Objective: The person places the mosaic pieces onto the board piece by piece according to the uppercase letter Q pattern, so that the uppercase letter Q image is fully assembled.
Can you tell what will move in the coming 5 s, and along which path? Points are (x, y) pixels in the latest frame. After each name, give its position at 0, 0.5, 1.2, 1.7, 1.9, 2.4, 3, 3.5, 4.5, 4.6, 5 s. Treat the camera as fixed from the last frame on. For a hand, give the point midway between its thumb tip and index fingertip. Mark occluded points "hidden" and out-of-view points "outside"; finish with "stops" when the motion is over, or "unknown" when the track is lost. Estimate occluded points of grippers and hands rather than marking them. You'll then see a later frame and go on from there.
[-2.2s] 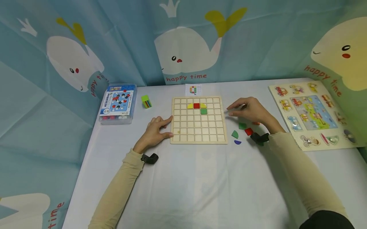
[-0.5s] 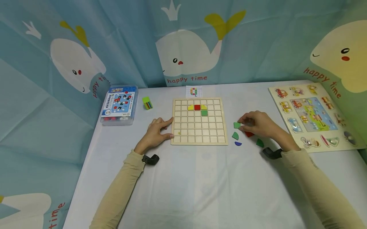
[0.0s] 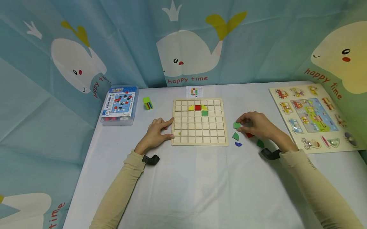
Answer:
green square mosaic piece: (237, 125) (237, 121) (227, 113) (219, 111) (217, 111) (212, 112) (206, 117) stops
right hand: (245, 127) (246, 122) (235, 113) (228, 111) (226, 110) (221, 112) (215, 117) (213, 119) (216, 118) (220, 116) (246, 113)

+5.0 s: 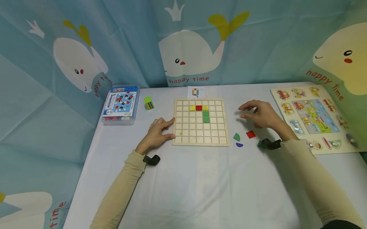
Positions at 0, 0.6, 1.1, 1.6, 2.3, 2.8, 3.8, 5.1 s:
orange square mosaic piece: (260, 118) (260, 118) (259, 119) (258, 119) (252, 110) (236, 110) (209, 108) (194, 111)
right hand: (247, 113) (267, 118) (268, 119) (267, 120) (262, 111) (246, 109) (218, 108) (203, 111)

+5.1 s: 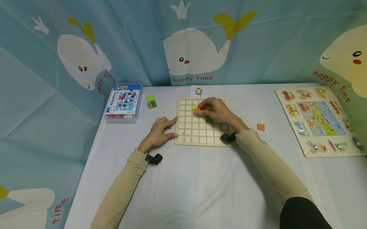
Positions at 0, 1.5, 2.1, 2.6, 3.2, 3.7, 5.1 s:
orange square mosaic piece: (261, 127) (261, 127) (261, 127) (261, 127) (261, 127) (261, 127) (254, 120)
right hand: (206, 110) (203, 113) (208, 112) (234, 114) (264, 122) (268, 129) (262, 121)

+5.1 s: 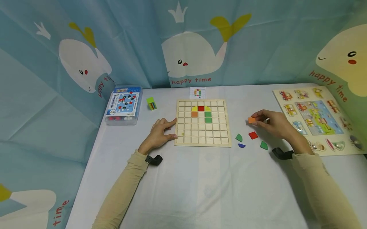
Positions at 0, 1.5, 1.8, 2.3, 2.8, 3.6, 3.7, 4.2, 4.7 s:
orange square mosaic piece: (252, 120) (206, 115) (202, 116) (197, 117) (196, 118) stops
right hand: (260, 121) (215, 115) (210, 116) (205, 117) (203, 118) (203, 120) (203, 120) (202, 121) (212, 119)

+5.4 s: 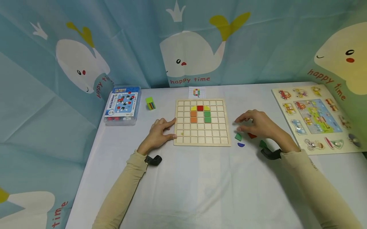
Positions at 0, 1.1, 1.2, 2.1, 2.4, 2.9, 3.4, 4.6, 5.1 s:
green quarter-circle mosaic piece: (239, 137) (236, 134) (236, 133) (237, 129) (234, 128) (227, 123) (215, 121) (196, 125) (194, 126)
right hand: (244, 126) (247, 137) (246, 135) (246, 131) (244, 129) (236, 125) (225, 122) (203, 126) (201, 128)

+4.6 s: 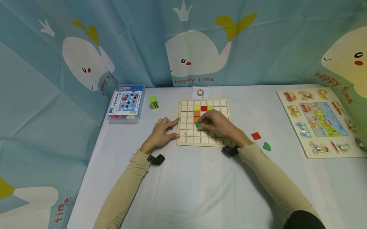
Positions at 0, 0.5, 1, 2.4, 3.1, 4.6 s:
right hand: (206, 127) (204, 128) (206, 127) (205, 128) (241, 124) (269, 139)

